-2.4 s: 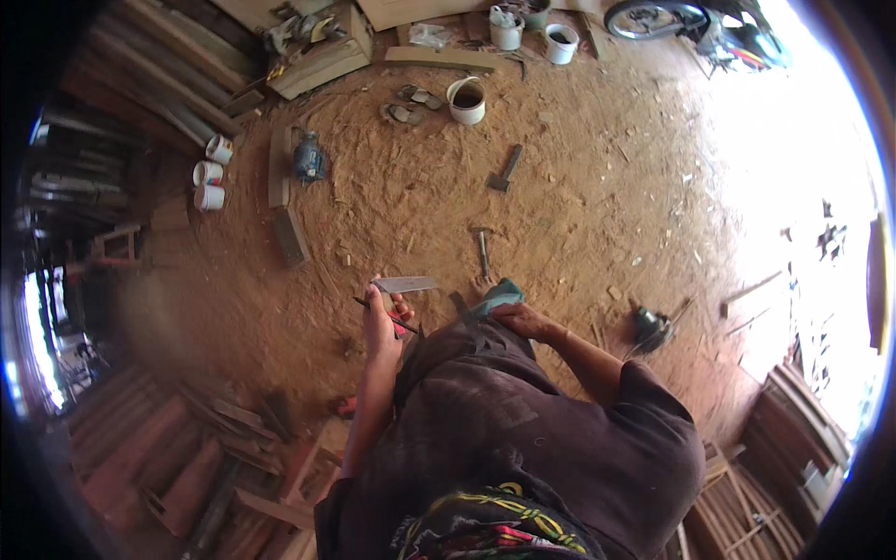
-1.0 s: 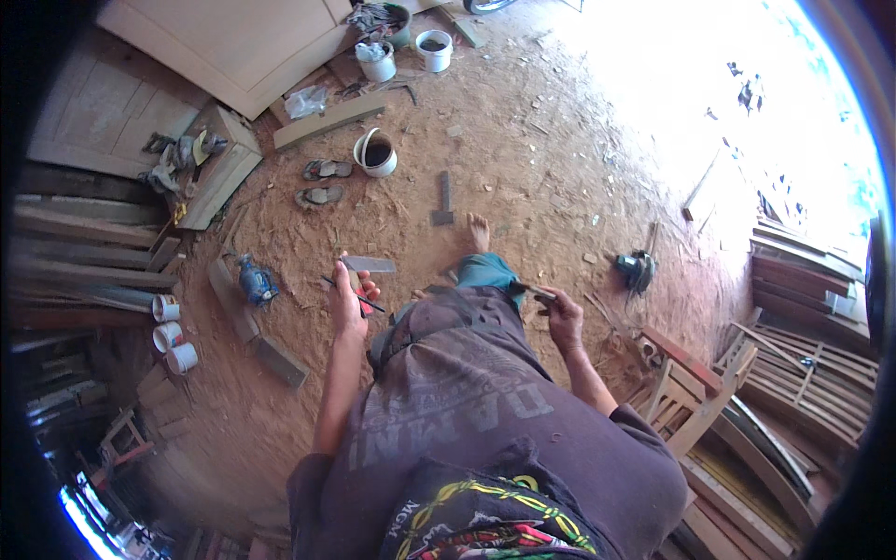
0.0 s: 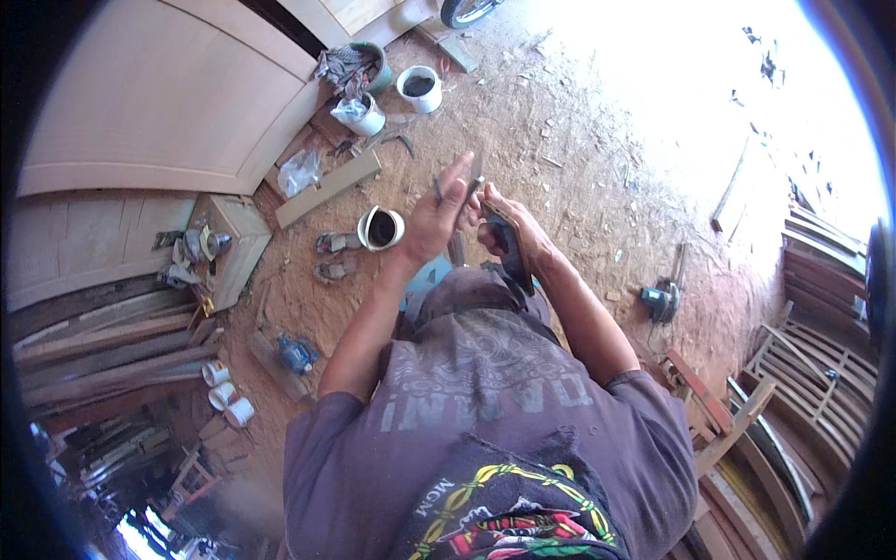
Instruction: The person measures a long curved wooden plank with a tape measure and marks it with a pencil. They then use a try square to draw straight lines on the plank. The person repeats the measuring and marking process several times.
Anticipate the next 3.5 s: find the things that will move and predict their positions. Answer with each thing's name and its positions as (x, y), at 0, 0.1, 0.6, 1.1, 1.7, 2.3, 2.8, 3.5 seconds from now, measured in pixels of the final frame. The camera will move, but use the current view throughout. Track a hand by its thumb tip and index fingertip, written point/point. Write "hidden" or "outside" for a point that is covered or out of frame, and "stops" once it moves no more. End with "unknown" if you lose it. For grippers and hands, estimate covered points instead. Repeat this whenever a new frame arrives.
metal try square: (476, 182) (465, 157) (402, 76) (388, 30) outside (512, 6) (514, 24) outside
dark pencil: (438, 190) (442, 173) (337, 93) hidden hidden hidden (511, 30) outside
smartphone: (510, 252) (494, 224) (428, 127) (424, 55) outside outside outside outside
left hand: (461, 182)/(469, 160) (462, 166)/(462, 139) (349, 76)/(362, 66) (378, 17)/(393, 38) (478, 14)/outside outside outside outside
right hand: (496, 183)/(471, 208) (485, 160)/(463, 188) (422, 74)/(392, 86) (392, 36)/(384, 52) outside outside (516, 12)/(511, 20) outside

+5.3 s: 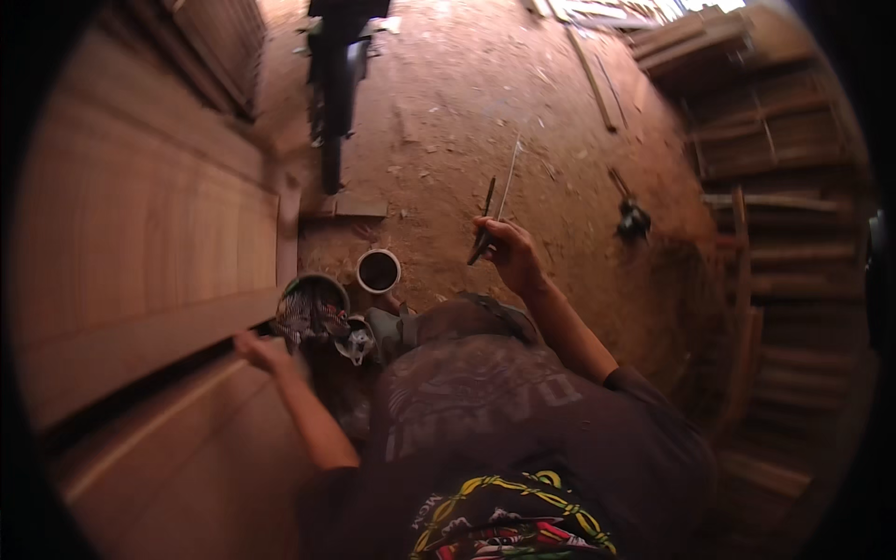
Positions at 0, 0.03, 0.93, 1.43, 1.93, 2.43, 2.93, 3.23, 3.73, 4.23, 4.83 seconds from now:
metal try square: (503, 203) (513, 204) (658, 334) (682, 339) (710, 384) (727, 392) (746, 399) (738, 405) stops
dark pencil: (487, 203) (498, 203) (651, 358) (678, 392) (694, 417) (713, 421) (701, 431) (695, 424) (671, 449) (675, 443) (680, 444)
left hand: (233, 333)/(235, 330) (262, 310)/(262, 308) (643, 337)/(642, 335) (686, 320)/(678, 322) (719, 378)/(714, 376) (734, 385)/(730, 383) (752, 394)/(751, 388) (742, 405)/(743, 402) stops
right hand: (495, 224)/(479, 223) (506, 226)/(489, 223) (649, 339)/(641, 334) (676, 390)/(672, 389) (698, 412)/(694, 412) (717, 416)/(712, 415) (704, 428)/(700, 433) (697, 422)/(694, 424) (673, 447)/(672, 448) (679, 440)/(676, 440) (683, 444)/(679, 442)

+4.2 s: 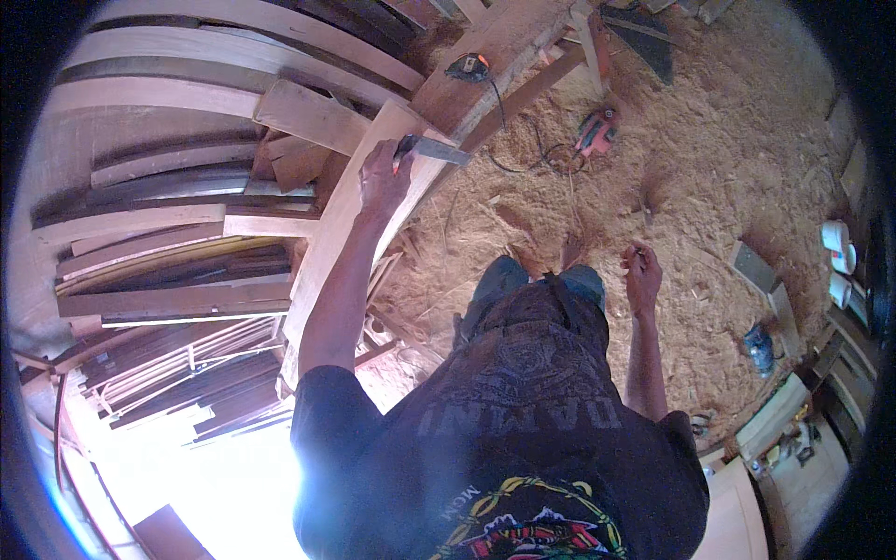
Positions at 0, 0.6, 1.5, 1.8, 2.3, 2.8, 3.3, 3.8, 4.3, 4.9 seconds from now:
metal try square: (431, 148) (435, 147) (435, 149) (438, 150) (432, 148) (436, 149) (436, 148) (400, 195) (418, 172) (422, 166)
dark pencil: (641, 259) (640, 252) (497, 170) (481, 159) (453, 151) (471, 156) (465, 115) (606, 236) (593, 259) (593, 275)
left hand: (410, 155)/(399, 145) (416, 151)/(406, 142) (424, 153)/(407, 142) (425, 152)/(408, 143) (426, 154)/(408, 148) (425, 154)/(407, 148) (421, 154)/(406, 142) (382, 205)/(368, 198) (399, 175)/(385, 168) (400, 166)/(385, 159)
right hand: (631, 250)/(630, 246) (634, 237)/(631, 234) (502, 183)/(502, 179) (483, 161)/(486, 163) (456, 155)/(454, 158) (478, 158)/(480, 167) (479, 127)/(473, 120) (612, 242)/(608, 240) (596, 269)/(595, 264) (593, 285)/(593, 279)

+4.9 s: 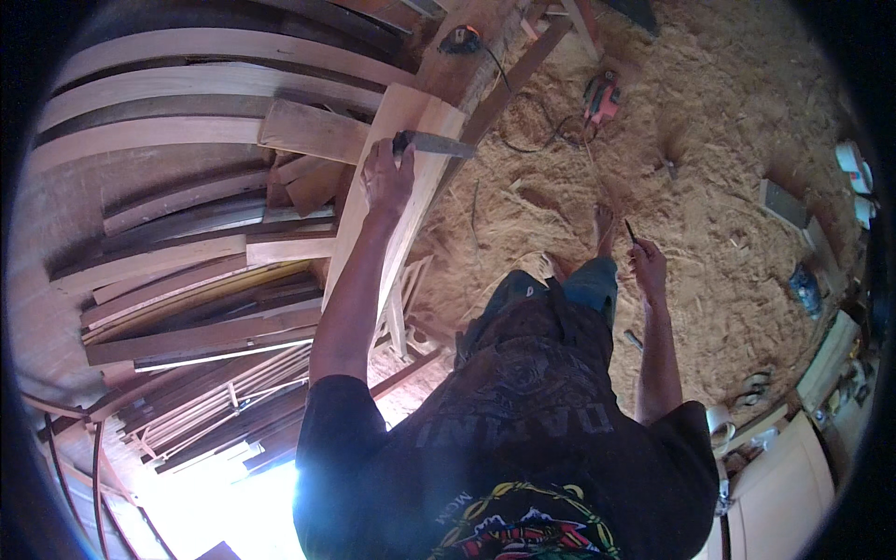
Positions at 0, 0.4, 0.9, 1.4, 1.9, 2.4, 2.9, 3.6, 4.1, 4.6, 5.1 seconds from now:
metal try square: (434, 144) (434, 154) (470, 263) (427, 194) (433, 145) stops
dark pencil: (633, 234) (632, 220) (425, 112) (592, 153) (630, 242) (629, 226) (626, 220) (624, 219) (624, 219) (625, 220) (613, 204)
left hand: (411, 148)/(395, 144) (417, 163)/(403, 159) (452, 275)/(441, 269) (406, 206)/(393, 201) (412, 147)/(395, 144) unknown
right hand: (635, 244)/(633, 239) (621, 226)/(618, 230) (415, 133)/(433, 132) (578, 155)/(581, 159) (631, 248)/(627, 251) (630, 232)/(626, 235) (627, 228)/(624, 231) (625, 226)/(623, 228) (622, 227)/(621, 232) (625, 227)/(621, 230) (610, 211)/(610, 213)

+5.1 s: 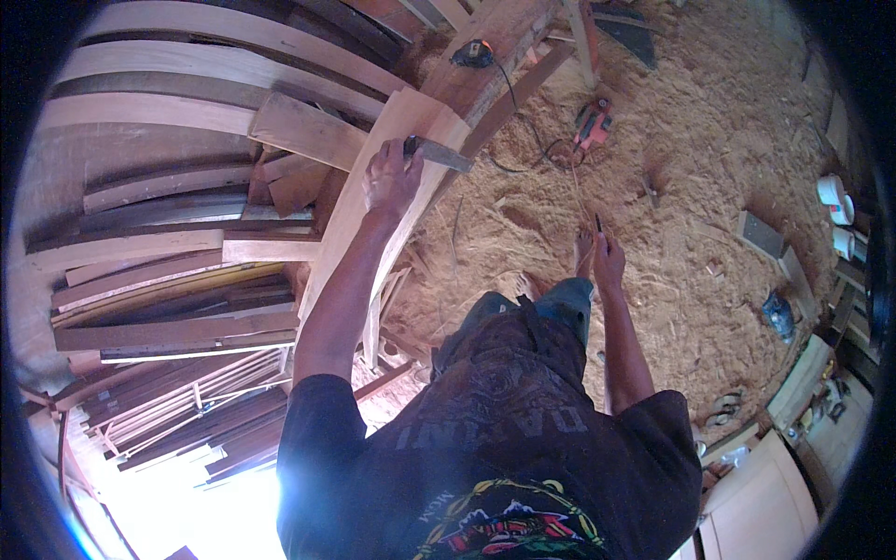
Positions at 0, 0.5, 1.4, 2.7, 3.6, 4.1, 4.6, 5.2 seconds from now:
metal try square: (438, 153) (442, 155) (436, 155) (425, 175) (434, 157) stops
dark pencil: (601, 228) (508, 171) (439, 142) (563, 215) (587, 240) (587, 235) (519, 185) (514, 187)
left hand: (421, 155)/(404, 146) (427, 159)/(404, 149) (430, 161)/(407, 154) (405, 178)/(387, 168) (413, 157)/(394, 147) (414, 157)/(396, 148) stops
right hand: (598, 235)/(596, 237) (513, 182)/(516, 178) (453, 147)/(444, 146) (570, 219)/(566, 221) (593, 248)/(588, 249) (593, 243)/(589, 243) (529, 191)/(525, 191) (524, 194)/(520, 194)

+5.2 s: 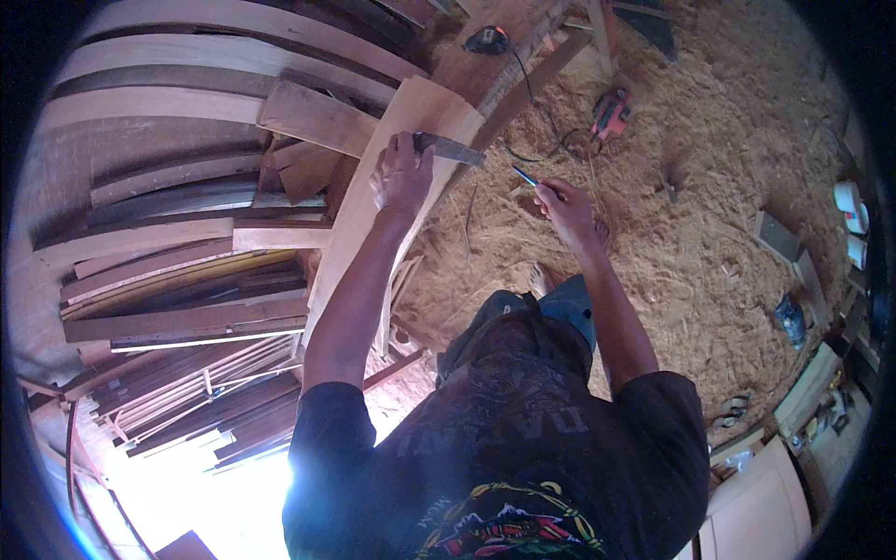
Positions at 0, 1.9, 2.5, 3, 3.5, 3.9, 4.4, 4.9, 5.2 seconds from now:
metal try square: (449, 150) (447, 157) (455, 179) (510, 272) (506, 305) (475, 326) (432, 356) (384, 337) (352, 328)
dark pencil: (529, 179) (460, 151) (587, 198) (574, 225) (507, 291) (472, 321) (419, 326) (353, 316) (322, 312)
left hand: (431, 150)/(409, 143) (435, 158)/(414, 154) (447, 193)/(430, 188) (504, 268)/(497, 264) (485, 290)/(488, 281) (458, 318)/(472, 311) (430, 378)/(453, 374) (403, 365)/(429, 357) (377, 334)/(378, 345)
right hand: (539, 187)/(535, 186) (474, 150)/(469, 150) (588, 205)/(591, 213) (565, 237)/(576, 236) (500, 318)/(512, 291) (476, 335)/(481, 317) (429, 335)/(434, 337) (364, 320)/(369, 320) (333, 317)/(334, 308)

